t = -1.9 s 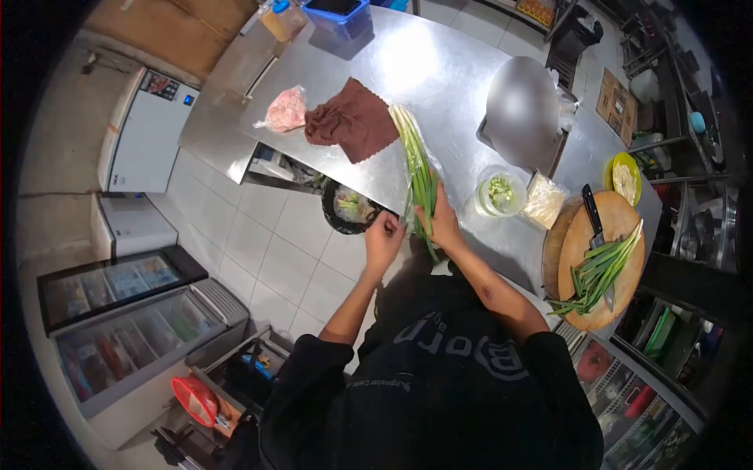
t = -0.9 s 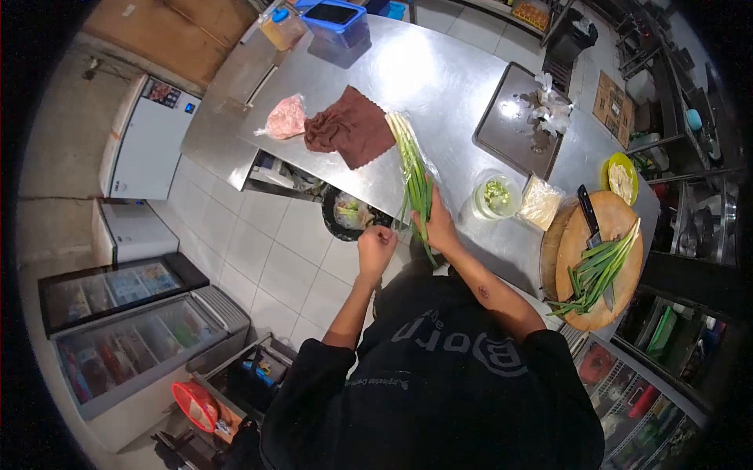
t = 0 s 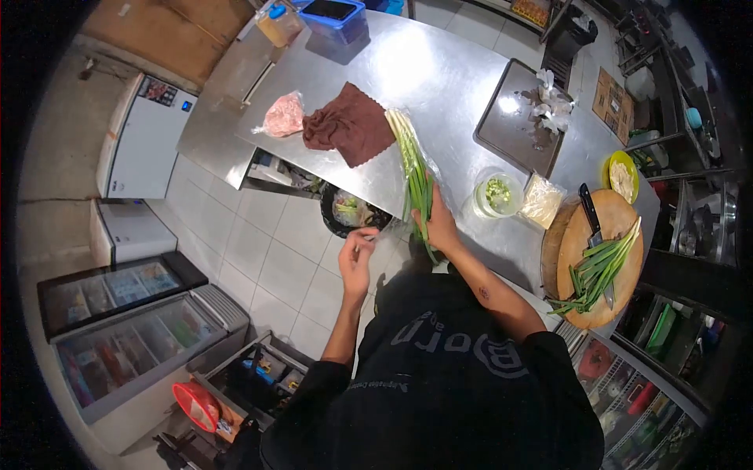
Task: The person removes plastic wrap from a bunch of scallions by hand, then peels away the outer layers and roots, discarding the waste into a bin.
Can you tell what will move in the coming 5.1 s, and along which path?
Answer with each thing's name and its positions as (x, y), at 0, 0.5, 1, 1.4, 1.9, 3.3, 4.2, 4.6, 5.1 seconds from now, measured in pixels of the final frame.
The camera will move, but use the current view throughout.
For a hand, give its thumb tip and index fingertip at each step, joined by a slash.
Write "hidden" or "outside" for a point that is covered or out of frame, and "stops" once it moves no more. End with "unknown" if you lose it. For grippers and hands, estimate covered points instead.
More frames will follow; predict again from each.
left hand: (371, 239)/(371, 244) (414, 214)/(409, 219) (430, 216)/(426, 220) (422, 211)/(425, 214) (412, 208)/(410, 215) (438, 223)/(413, 209) (436, 226)/(429, 228) (439, 233)/(434, 215) (436, 229)/(432, 218)
right hand: (418, 208)/(434, 172) (415, 210)/(431, 169) (415, 216)/(428, 168) (428, 215)/(427, 177) (423, 195)/(439, 178) (439, 216)/(448, 208) (432, 209)/(438, 205) (442, 213)/(434, 213) (432, 257)/(439, 258)

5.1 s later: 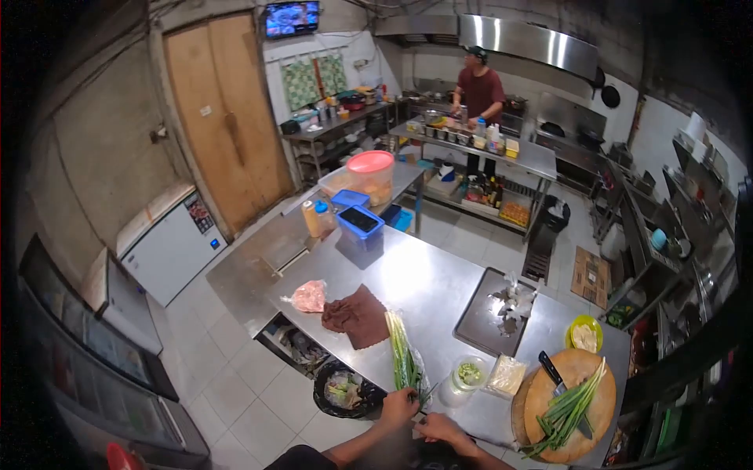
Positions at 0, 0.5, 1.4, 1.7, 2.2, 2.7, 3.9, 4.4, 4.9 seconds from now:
left hand: (417, 398)/(415, 391) (419, 398)/(416, 391) (418, 405)/(414, 394) (417, 406)/(414, 393) (418, 403)/(413, 394) (418, 402)/(412, 393) (413, 399)/(407, 394) (415, 396)/(403, 378) (419, 403)/(401, 385)
right hand: (412, 422)/(419, 425) (419, 413)/(421, 416) (432, 399)/(439, 392) (431, 400)/(437, 394) (427, 399)/(430, 395) (438, 394)/(441, 393) (425, 394)/(428, 393) (418, 390)/(420, 398) (417, 391)/(422, 394)

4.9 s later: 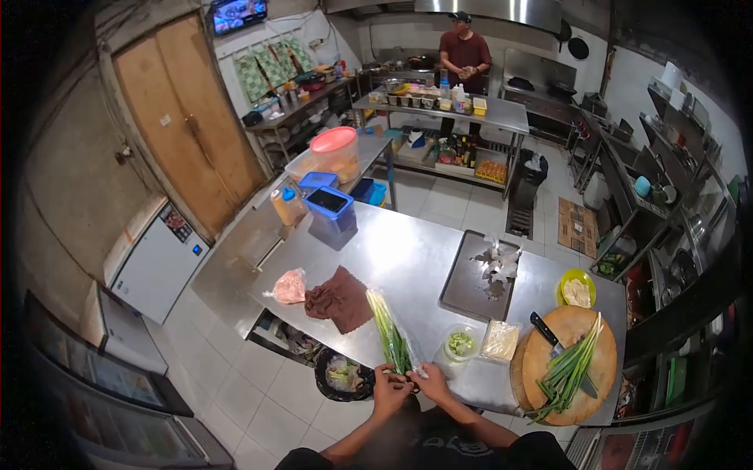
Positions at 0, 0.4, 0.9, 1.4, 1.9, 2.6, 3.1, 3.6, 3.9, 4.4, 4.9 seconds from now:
left hand: (413, 381)/(392, 365) (412, 374)/(400, 363) (414, 365)/(398, 353) (417, 366)/(403, 363) (421, 373)/(409, 367) (415, 376)/(415, 374) (414, 375)/(414, 371) (410, 374)/(410, 369) (415, 376)/(417, 371) stops
right hand: (410, 368)/(416, 370) (412, 385)/(413, 371) (418, 375)/(420, 367) (418, 376)/(416, 369) (428, 370)/(428, 367) (421, 379)/(422, 371) (437, 378)/(433, 391) (430, 387)/(429, 391) (425, 372)/(425, 373) (423, 373)/(426, 375) (429, 368)/(428, 373)

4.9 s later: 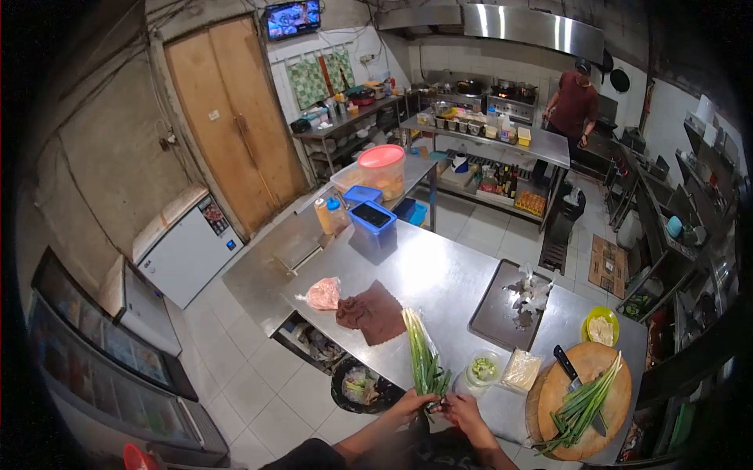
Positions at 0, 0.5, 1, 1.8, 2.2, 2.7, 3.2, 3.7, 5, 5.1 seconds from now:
left hand: (437, 394)/(440, 393) (433, 389)/(434, 384) (432, 390)/(415, 388) (433, 382)/(433, 383) (439, 381)/(441, 385) (433, 381)/(433, 380) (440, 376)/(440, 376) (438, 376)/(440, 377) (425, 385)/(425, 384) (426, 385)/(426, 383)
right hand: (449, 389)/(447, 394) (460, 383)/(460, 383) (430, 387)/(435, 394) (437, 387)/(442, 393) (437, 387)/(440, 387) (452, 379)/(451, 381) (450, 386)/(461, 384) (446, 401)/(447, 401) (448, 367)/(445, 371) (448, 364)/(444, 369)

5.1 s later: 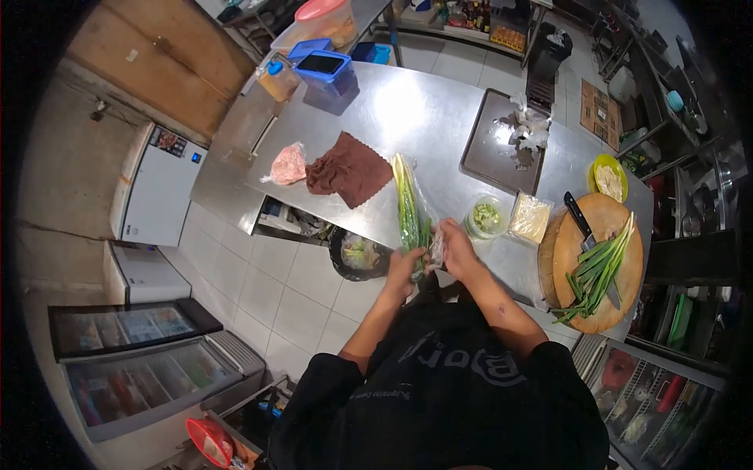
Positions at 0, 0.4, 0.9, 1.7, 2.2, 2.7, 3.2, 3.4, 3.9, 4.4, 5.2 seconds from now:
plastic-wrapped bunch of scallions: (411, 219) (410, 219) (407, 220) (409, 219) (410, 222) (412, 221) (414, 224) (412, 223) (403, 216) (358, 214) (402, 250)
left hand: (424, 247)/(424, 243) (421, 248)/(421, 244) (414, 248)/(411, 245) (414, 237)/(413, 245) (422, 244)/(418, 243) (413, 241)/(414, 240) (424, 241)/(430, 251) (425, 242)/(404, 246) (407, 216)/(398, 209) (372, 203)/(352, 209) (396, 263)/(422, 241)
right hand: (445, 217)/(441, 223) (432, 226)/(426, 232) (449, 222)/(448, 226) (420, 249)/(425, 248) (423, 236)/(425, 238) (416, 237)/(421, 239) (424, 231)/(426, 233) (417, 233)/(420, 234) (403, 252)/(407, 236) (407, 259)/(408, 239) (441, 197)/(420, 193)

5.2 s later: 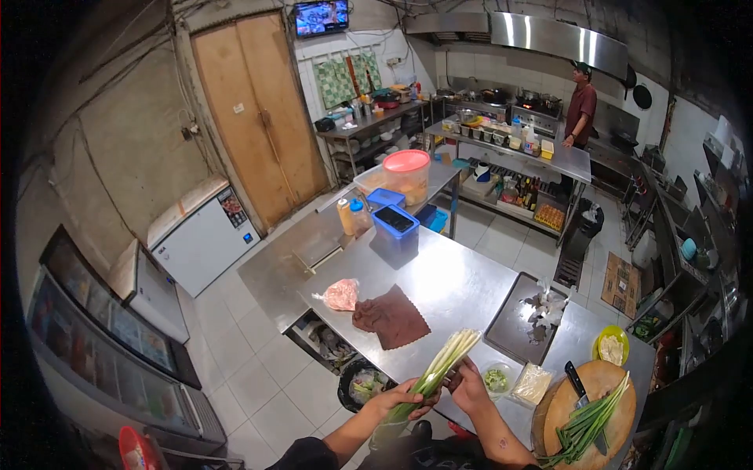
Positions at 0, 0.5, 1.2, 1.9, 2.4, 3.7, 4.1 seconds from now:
plastic-wrapped bunch of scallions: (424, 388) (423, 393) (426, 391) (415, 396) (404, 394) (416, 391) (405, 390)
left hand: (420, 393)/(442, 384) (407, 396)/(441, 403) (432, 397)/(444, 383) (421, 388)/(432, 383) (417, 393)/(421, 376) (436, 398)/(433, 388) (424, 382)/(424, 371)
right hand: (464, 356)/(449, 349) (464, 356)/(449, 350) (474, 349)/(469, 349) (473, 344)/(465, 356) (473, 350)/(473, 360) (448, 379)/(453, 359) (454, 367)/(458, 352)

